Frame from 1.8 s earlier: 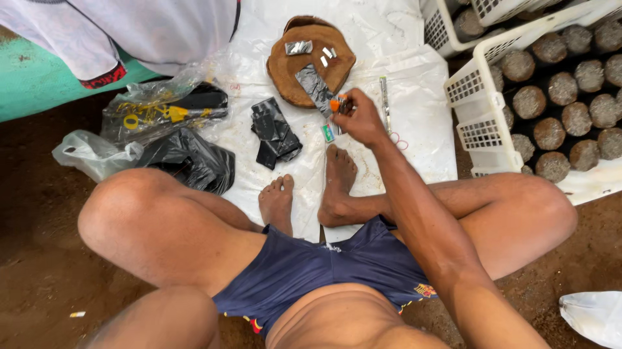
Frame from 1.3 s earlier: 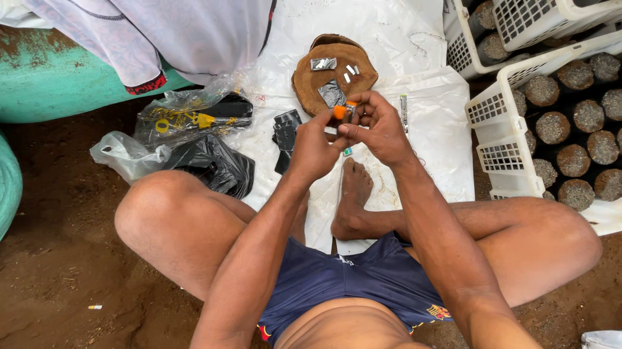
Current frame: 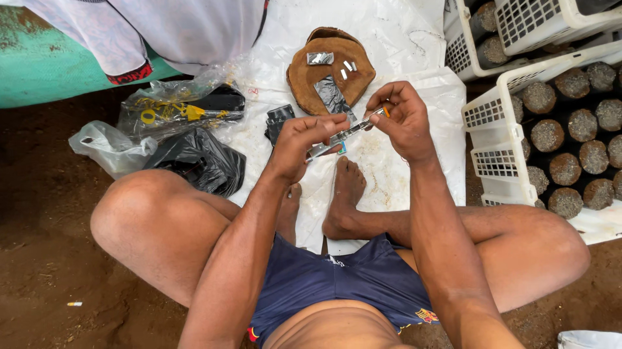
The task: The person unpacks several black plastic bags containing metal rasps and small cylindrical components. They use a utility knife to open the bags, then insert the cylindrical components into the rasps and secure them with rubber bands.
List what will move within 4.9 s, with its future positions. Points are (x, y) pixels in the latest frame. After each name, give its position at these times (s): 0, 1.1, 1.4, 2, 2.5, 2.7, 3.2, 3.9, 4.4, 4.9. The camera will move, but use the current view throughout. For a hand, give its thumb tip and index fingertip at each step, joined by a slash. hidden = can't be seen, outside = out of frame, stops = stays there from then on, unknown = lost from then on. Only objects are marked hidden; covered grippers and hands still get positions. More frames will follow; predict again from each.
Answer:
orange and metal stapler: (345, 134) (330, 154) (329, 158) (328, 169) (325, 172) (325, 172) (328, 176) (325, 172) (332, 161) (320, 134)
left hand: (334, 128)/(334, 131) (336, 134)/(339, 158) (336, 139)/(341, 157) (338, 140)/(349, 151) (344, 133)/(350, 158) (343, 138)/(349, 158) (338, 144)/(353, 154) (342, 146)/(342, 151) (341, 154)/(346, 141) (321, 124)/(328, 102)
right hand: (372, 115)/(378, 97) (342, 142)/(329, 127) (341, 145)/(329, 129) (349, 144)/(340, 134) (348, 145)/(336, 134) (347, 145)/(335, 134) (348, 147)/(340, 139) (346, 141)/(337, 131) (353, 127)/(344, 115) (352, 76)/(359, 71)

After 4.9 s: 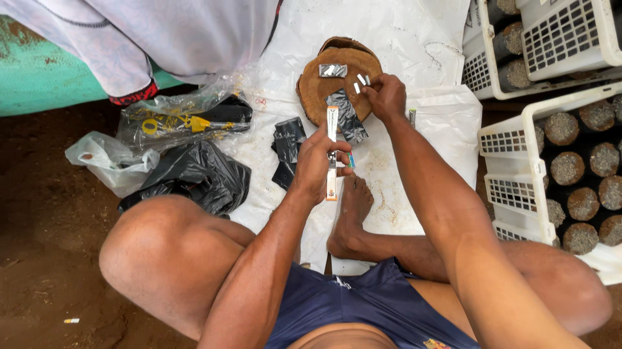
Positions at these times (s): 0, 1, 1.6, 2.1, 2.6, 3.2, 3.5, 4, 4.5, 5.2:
orange and metal stapler: (331, 153) (319, 148) (300, 135) (312, 139) (320, 138) (333, 141) (332, 144) (332, 147) (328, 163) (319, 163)
left hand: (333, 143)/(341, 119) (318, 137)/(315, 115) (297, 125)/(291, 102) (308, 130)/(312, 103) (316, 131)/(323, 100) (335, 140)/(337, 103) (335, 141)/(335, 105) (336, 142)/(342, 110) (327, 143)/(341, 142) (326, 136)/(336, 143)
right hand: (365, 87)/(372, 82) (369, 86)/(372, 83) (376, 85)/(375, 82) (379, 89)/(376, 81) (366, 81)/(371, 73) (337, 132)/(335, 113) (339, 132)/(338, 114) (336, 137)/(336, 120) (341, 140)/(334, 123) (339, 141)/(330, 122)

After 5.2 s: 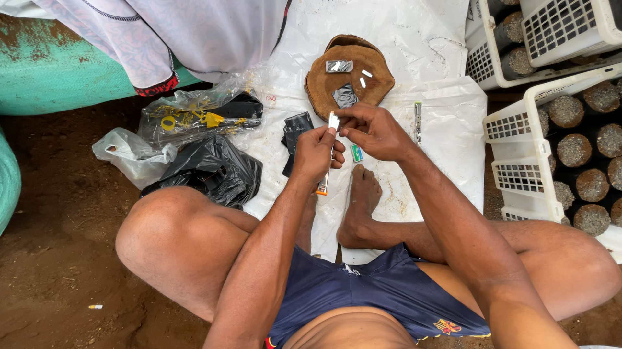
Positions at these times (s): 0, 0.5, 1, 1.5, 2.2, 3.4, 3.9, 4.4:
orange and metal stapler: (328, 155) (323, 136) (353, 141) (383, 128) (387, 128) (373, 144) (362, 163) (374, 154)
small folded black plastic bag: (345, 97) (345, 97) (345, 97) (353, 111) (333, 100) (351, 142) (343, 162) (340, 166)
left hand: (334, 128)/(343, 135) (317, 112)/(317, 107) (341, 143)/(336, 136) (332, 139)/(330, 128) (336, 112)/(331, 91) (277, 133)/(273, 122) (304, 161)/(282, 144) (314, 131)/(306, 113)
right hand: (346, 132)/(337, 115) (331, 166)/(336, 92) (349, 141)/(344, 129) (362, 122)/(364, 125) (375, 131)/(383, 124) (354, 145)/(356, 138) (348, 167)/(353, 171) (358, 155)/(362, 159)

